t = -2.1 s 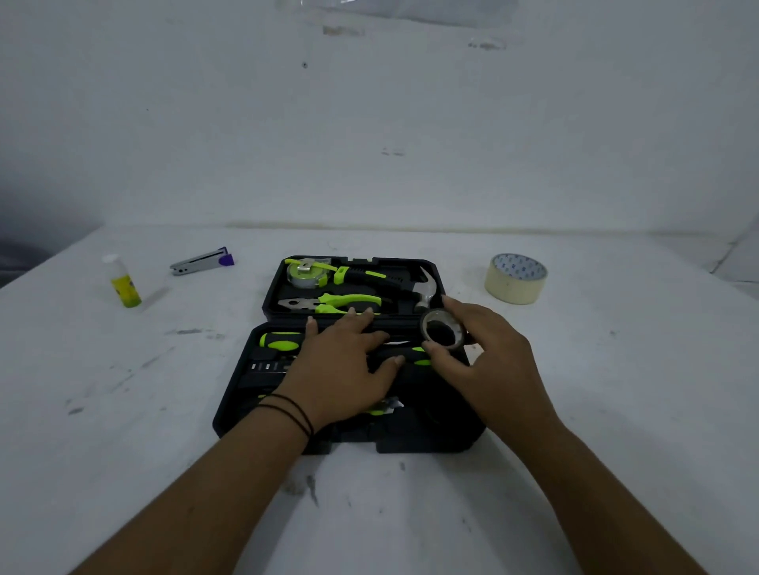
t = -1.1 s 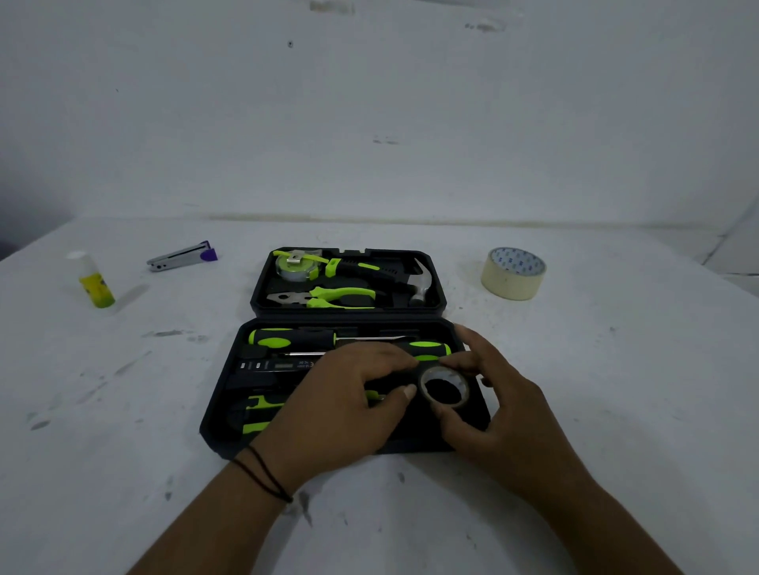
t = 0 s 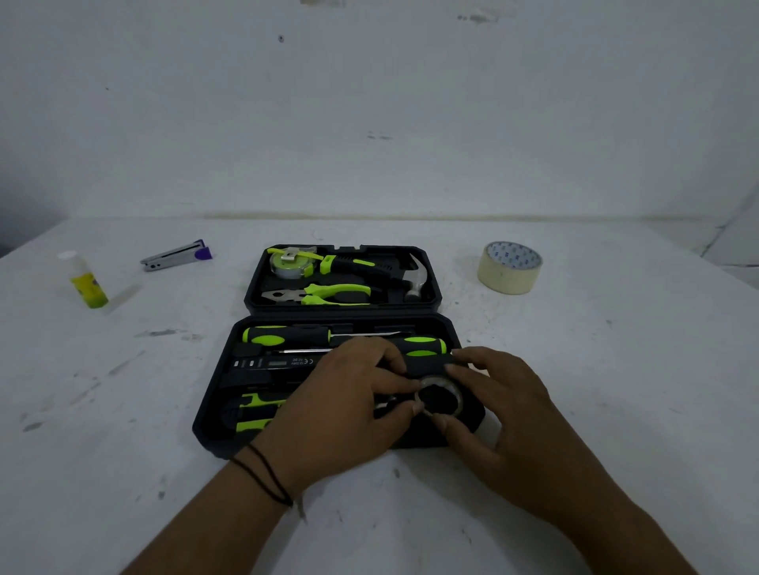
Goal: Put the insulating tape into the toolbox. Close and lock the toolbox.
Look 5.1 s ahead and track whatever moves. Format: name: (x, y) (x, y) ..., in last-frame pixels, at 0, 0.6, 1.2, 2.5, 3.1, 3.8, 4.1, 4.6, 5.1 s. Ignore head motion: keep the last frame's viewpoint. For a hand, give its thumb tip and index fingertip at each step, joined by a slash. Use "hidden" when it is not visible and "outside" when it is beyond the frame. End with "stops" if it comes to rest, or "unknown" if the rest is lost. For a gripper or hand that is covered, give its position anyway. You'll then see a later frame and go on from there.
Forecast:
black insulating tape roll: (439, 397) (435, 396) (433, 377) (433, 377) (433, 377) (433, 377) (433, 377) (433, 377) hidden
black toolbox with green latch: (340, 344) (340, 344) (345, 343) (344, 317) (343, 310) (339, 305) (342, 325) (340, 351) (333, 351)
left hand: (423, 400)/(428, 383) (423, 400)/(429, 381) (315, 349)/(265, 299) (258, 237)/(271, 246) (266, 204)/(267, 209) (265, 251)/(234, 188) (259, 296)/(231, 233) (244, 375)/(248, 311) (273, 416)/(259, 330)
right hand: (437, 420)/(437, 364) (431, 394)/(435, 373) (410, 345)/(421, 339) (409, 246)/(414, 243) (406, 228)/(403, 222) (422, 248)/(457, 179) (439, 271)/(445, 225) (420, 359)/(436, 294) (414, 393)/(432, 327)

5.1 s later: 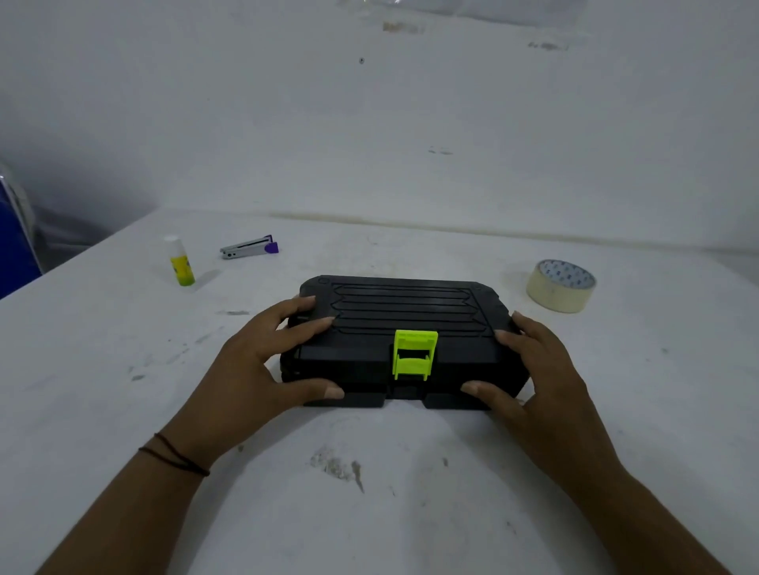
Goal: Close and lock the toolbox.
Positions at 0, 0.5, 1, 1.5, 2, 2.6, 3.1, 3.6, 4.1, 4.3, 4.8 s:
black toolbox with green latch: (403, 339) (399, 338) (399, 334) (403, 302) stops
left hand: (343, 391)/(335, 315) (338, 376)/(332, 317) (362, 393)/(364, 329) (372, 345)/(369, 293) (371, 344)/(374, 296) (367, 323)/(352, 326) (399, 363)/(386, 369) (398, 349)/(395, 360) (396, 353)/(385, 367) stops
right hand: (470, 388)/(488, 331) (457, 386)/(473, 326) (442, 390)/(450, 329) (433, 345)/(442, 288) (402, 352)/(405, 330) (438, 342)/(447, 320) (431, 350)/(445, 320) (429, 340)/(433, 318) (404, 328)/(411, 322) (405, 333)/(408, 331) (408, 320)/(414, 323)

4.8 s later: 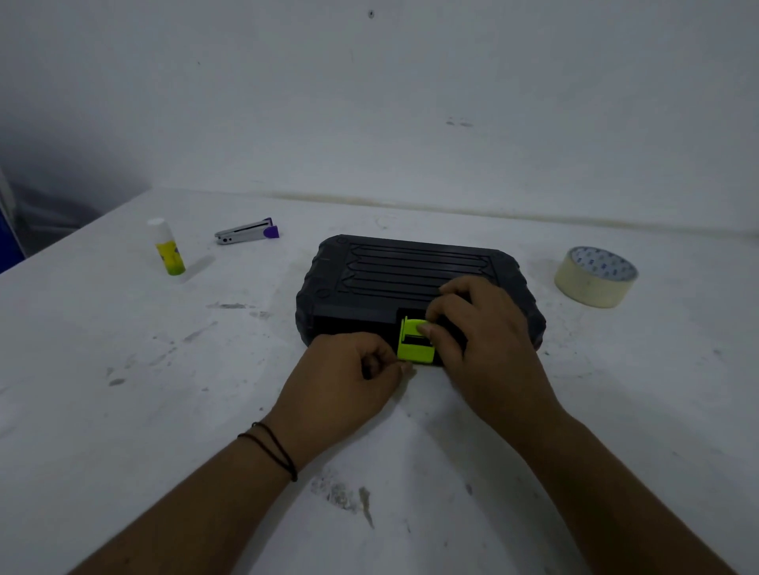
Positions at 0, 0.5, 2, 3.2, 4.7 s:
left hand: (407, 362)/(396, 373) (403, 357)/(387, 371) (417, 369)/(403, 382) (413, 346)/(399, 288) (384, 336)/(341, 259)
right hand: (426, 319)/(431, 322) (428, 327)/(430, 323) (425, 342)/(425, 336) (426, 342)/(425, 335) (458, 350)/(511, 271)

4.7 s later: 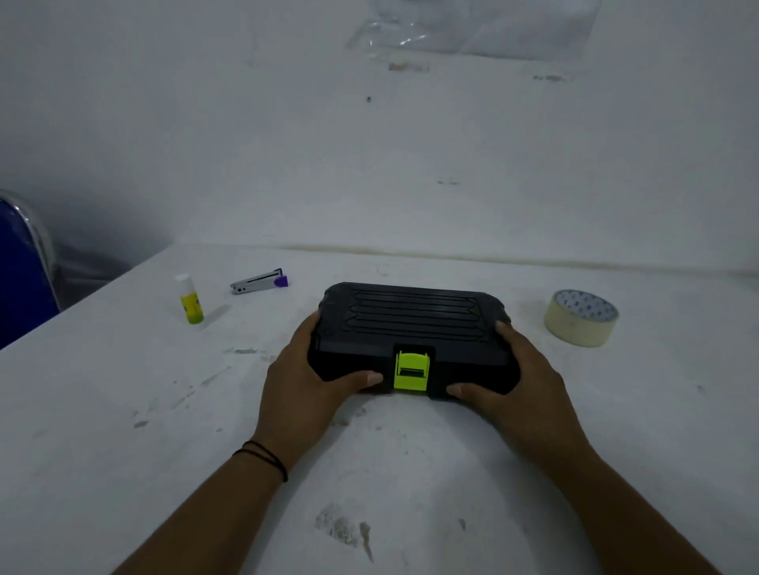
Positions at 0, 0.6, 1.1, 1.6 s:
black toolbox with green latch: (414, 339) (414, 285) (415, 281) (417, 274)
left hand: (382, 377)/(342, 310) (376, 300)/(356, 261) (373, 303)/(341, 282) (360, 295)/(349, 271)
right hand: (449, 389)/(495, 316) (449, 311)/(485, 270) (457, 311)/(493, 286) (463, 310)/(491, 276)

